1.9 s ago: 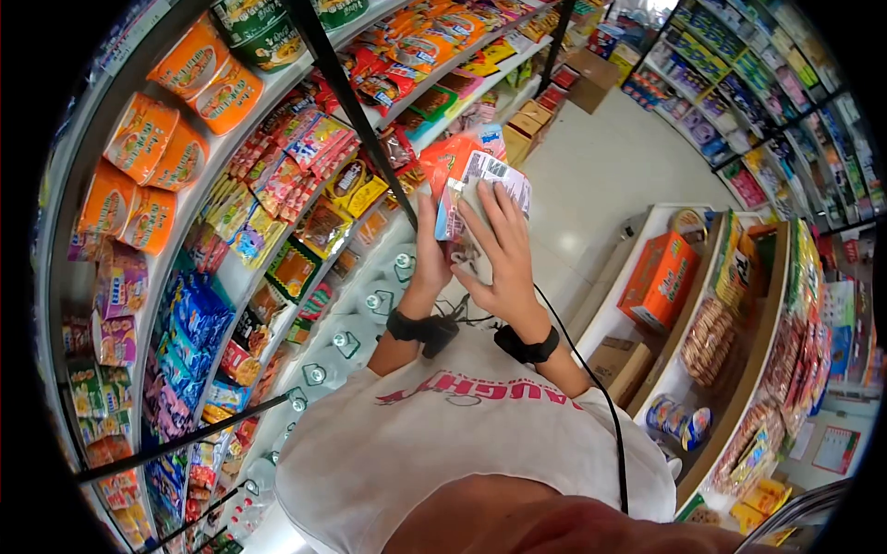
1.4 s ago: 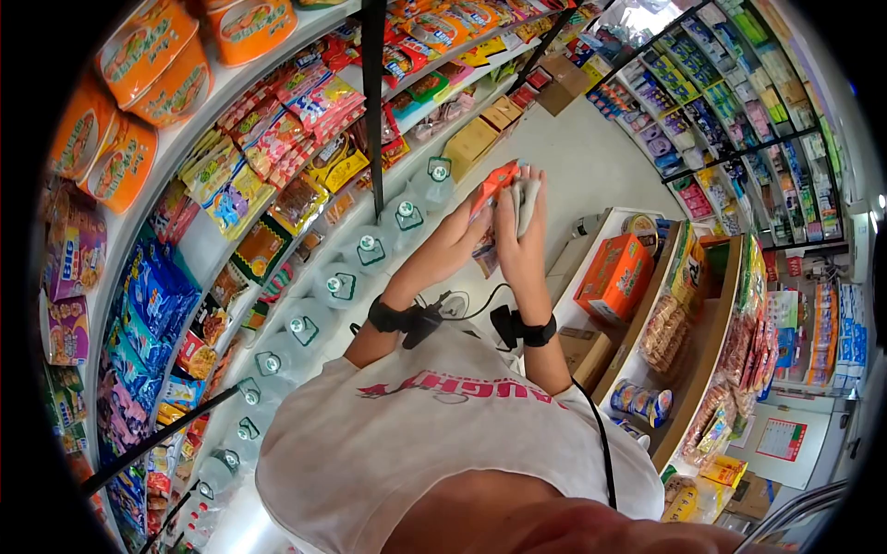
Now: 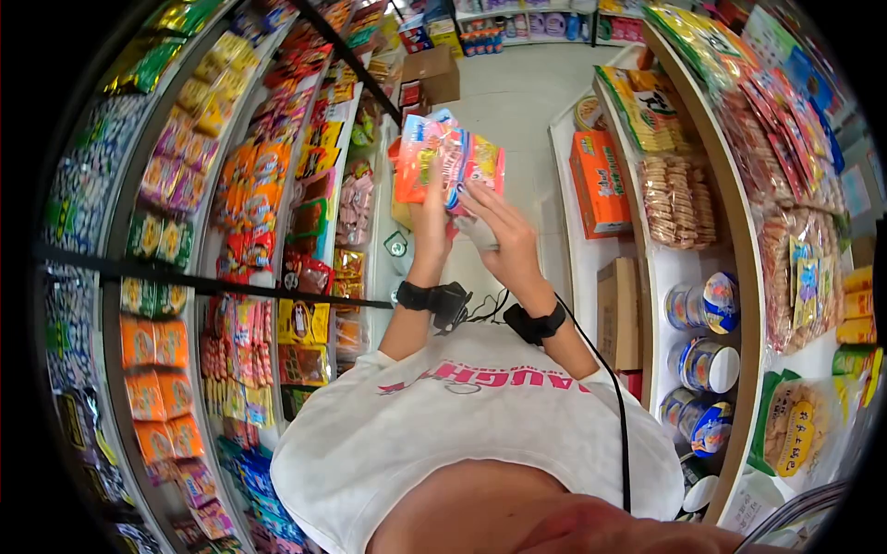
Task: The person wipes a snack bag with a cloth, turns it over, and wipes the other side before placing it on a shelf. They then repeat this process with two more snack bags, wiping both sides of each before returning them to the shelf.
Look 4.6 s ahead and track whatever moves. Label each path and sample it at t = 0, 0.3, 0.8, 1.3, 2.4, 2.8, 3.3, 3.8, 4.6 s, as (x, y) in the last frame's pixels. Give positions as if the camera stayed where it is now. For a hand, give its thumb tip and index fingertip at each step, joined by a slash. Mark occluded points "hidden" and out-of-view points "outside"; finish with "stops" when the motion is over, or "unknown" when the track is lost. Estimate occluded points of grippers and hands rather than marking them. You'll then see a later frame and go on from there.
gray cloth: (478, 230) (539, 170) (594, 134) (600, 110) (797, 90) (781, 58) (606, 21) (541, 62) (609, 138)
orange-pink snack bag: (417, 161) (499, 152) (524, 77) (553, 42) (763, 41) (704, 20) (575, 46) (491, 69) (567, 115)
orange-pink snack bag: (468, 169) (548, 162) (557, 117) (579, 85) (812, 88) (804, 117) stops
left hand: (440, 164)/(443, 155) (506, 156)/(514, 154) (530, 74)/(545, 83) (561, 73)/(569, 72) (771, 41)/(774, 44) (700, 8)/(709, 10) (582, 49)/(592, 38) (490, 72)/(499, 63) (560, 115)/(540, 77)
right hand: (485, 229)/(467, 194) (523, 175)/(547, 136) (575, 130)/(581, 137) (584, 98)/(589, 108) (792, 97)/(805, 84) (765, 43)/(796, 42) (593, 10)/(611, 5) (536, 45)/(550, 47) (587, 120)/(597, 122)

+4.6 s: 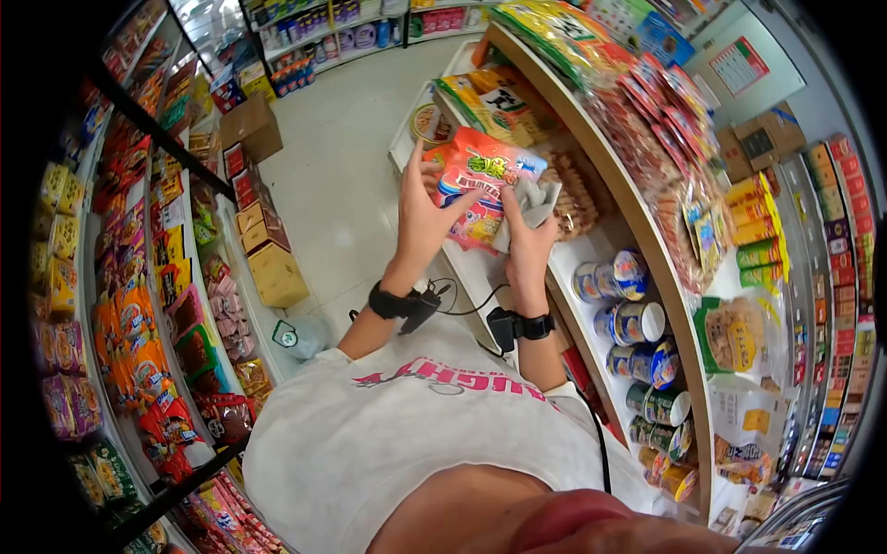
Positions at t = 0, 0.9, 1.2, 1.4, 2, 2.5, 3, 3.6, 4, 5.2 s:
gray cloth: (534, 204) (598, 258) (559, 245) (521, 212) (433, 169) (501, 141) (592, 149) (587, 155) (582, 113) (697, 101)
orange-pink snack bag: (481, 187) (574, 286) (501, 231) (453, 199) (408, 121) (457, 103) (554, 148) (556, 166) (565, 108) (713, 100)
left hand: (474, 190)/(438, 145) (549, 239)/(554, 235) (461, 184)/(473, 184) (412, 158)/(429, 160) (417, 131)/(414, 125) (437, 85)/(456, 97) (534, 167)/(537, 156) (534, 172)/(542, 159) (549, 101)/(559, 108) (695, 80)/(695, 76)
right hand: (509, 191)/(513, 185) (601, 248)/(581, 238) (580, 228)/(553, 215) (542, 191)/(512, 185) (441, 184)/(433, 139) (489, 140)/(493, 134) (584, 143)/(580, 138) (574, 153)/(579, 147) (566, 123)/(596, 93) (693, 106)/(713, 101)

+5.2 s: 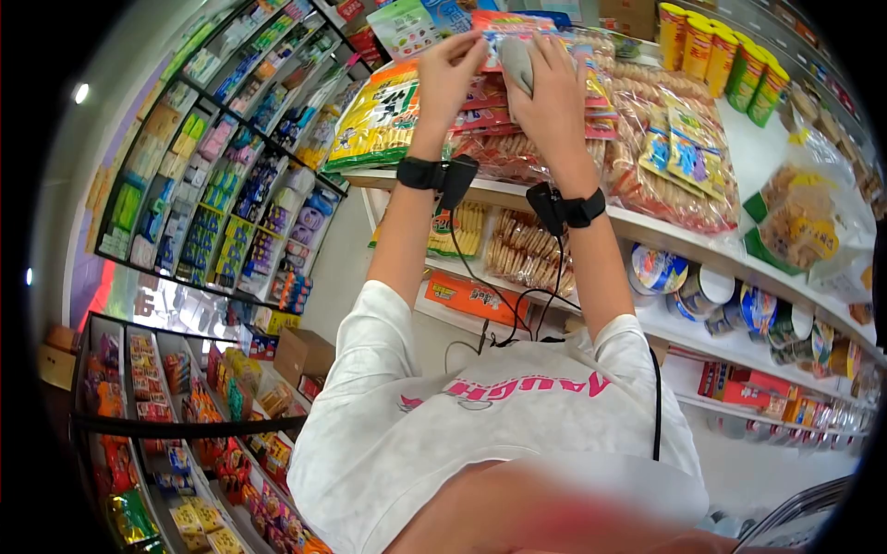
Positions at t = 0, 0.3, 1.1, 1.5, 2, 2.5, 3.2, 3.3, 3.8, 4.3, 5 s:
gray cloth: (517, 64) (561, 92) (371, 492) outside outside outside outside outside outside outside outside
left hand: (487, 44)/(484, 36) (461, 56)/(450, 44) (376, 506)/(352, 506) outside outside outside outside outside outside outside outside
right hand: (521, 73)/(526, 39) (532, 78)/(535, 45) (358, 493)/(352, 487) outside outside outside outside outside outside outside outside

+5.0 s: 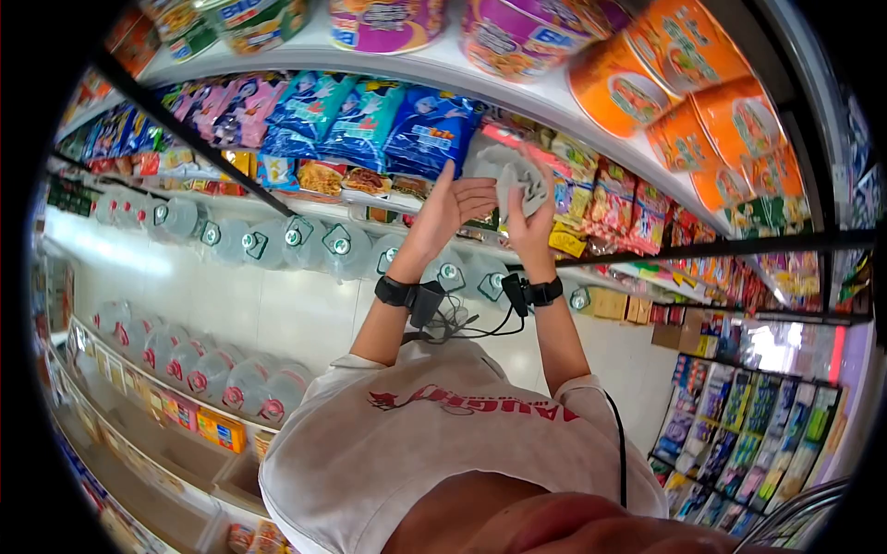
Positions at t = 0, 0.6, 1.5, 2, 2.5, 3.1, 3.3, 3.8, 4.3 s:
gray cloth: (521, 190) (650, 340) (650, 436) (665, 444) (670, 433) (679, 441) (674, 469) (656, 498) (668, 503)
orange-pink snack bag: (520, 144) (617, 296) (670, 450) (676, 452) (689, 415) (691, 453) (684, 473) (678, 495) (687, 492)
left hand: (450, 162)/(492, 180) (595, 273)/(590, 240) (663, 423)/(663, 409) (664, 428)/(667, 416) (670, 394)/(686, 369) (689, 435)/(674, 437) (685, 449)/(670, 451) (692, 463)/(684, 468) (696, 470)/(687, 476)
right hand: (514, 187)/(526, 155) (646, 337)/(638, 325) (655, 437)/(647, 426) (674, 441)/(666, 427) (672, 419)/(669, 415) (683, 437)/(692, 431) (681, 471)/(678, 465) (666, 495)/(664, 486) (673, 498)/(672, 494)

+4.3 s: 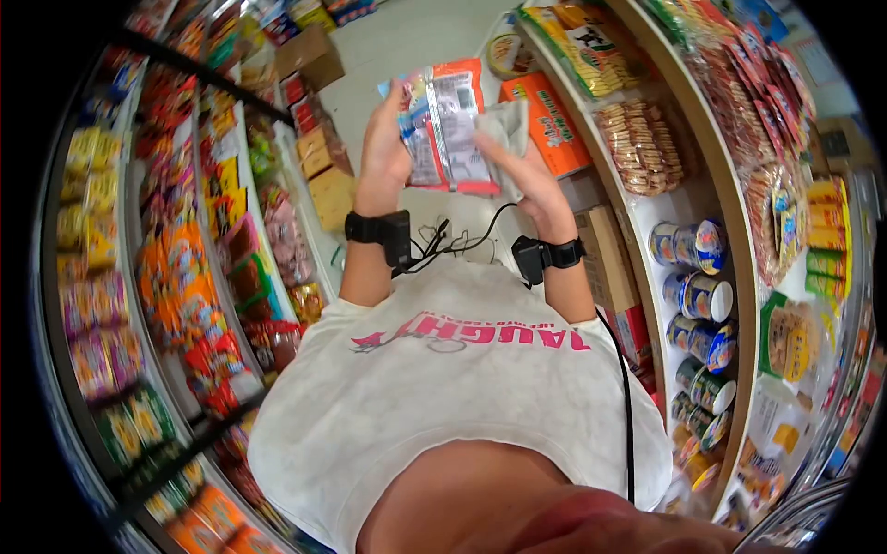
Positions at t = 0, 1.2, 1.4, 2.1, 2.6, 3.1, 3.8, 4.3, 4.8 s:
gray cloth: (504, 132) (522, 77) (543, 77) (731, 75) (674, 9) (692, 1) (369, 61) (284, 153) (301, 376)
orange-pink snack bag: (443, 126) (473, 5) outside (734, 37) (726, 10) (734, 9) hidden hidden hidden
left hand: (393, 84)/(421, 83) (458, 37)/(471, 28) (483, 32)/(485, 15) (678, 27)/(679, 9) outside outside (213, 340)/(209, 280) (306, 424)/(308, 411) (375, 487)/(368, 487)
right hand: (482, 138)/(476, 125) (499, 65)/(504, 68) (537, 59)/(534, 63) (718, 62)/(746, 60) (677, 28)/(701, 7) outside (380, 18)/(362, 28) (277, 124)/(275, 138) (269, 377)/(271, 378)

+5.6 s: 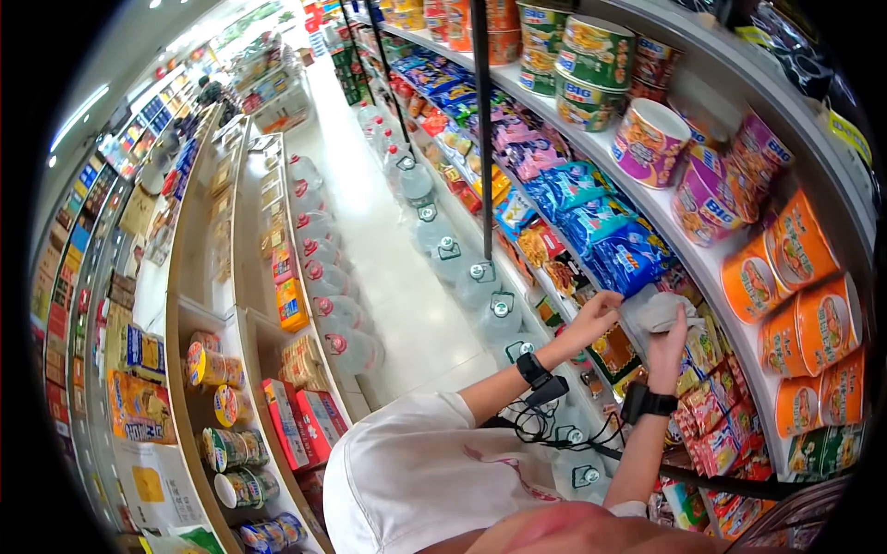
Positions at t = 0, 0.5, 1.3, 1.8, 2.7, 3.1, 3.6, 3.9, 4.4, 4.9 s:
gray cloth: (661, 313) (673, 297) (679, 289) (670, 339) outside outside outside outside outside outside
orange-pink snack bag: hidden hidden hidden (688, 301) outside outside outside outside outside outside
left hand: (617, 313)/(622, 298) (622, 307)/(629, 295) (602, 302)/(612, 300) (622, 291)/(640, 319) outside outside outside outside outside outside
right hand: (682, 301)/(671, 294) (666, 298)/(679, 286) (693, 278)/(695, 283) (666, 328)/(674, 319) outside outside outside outside outside outside

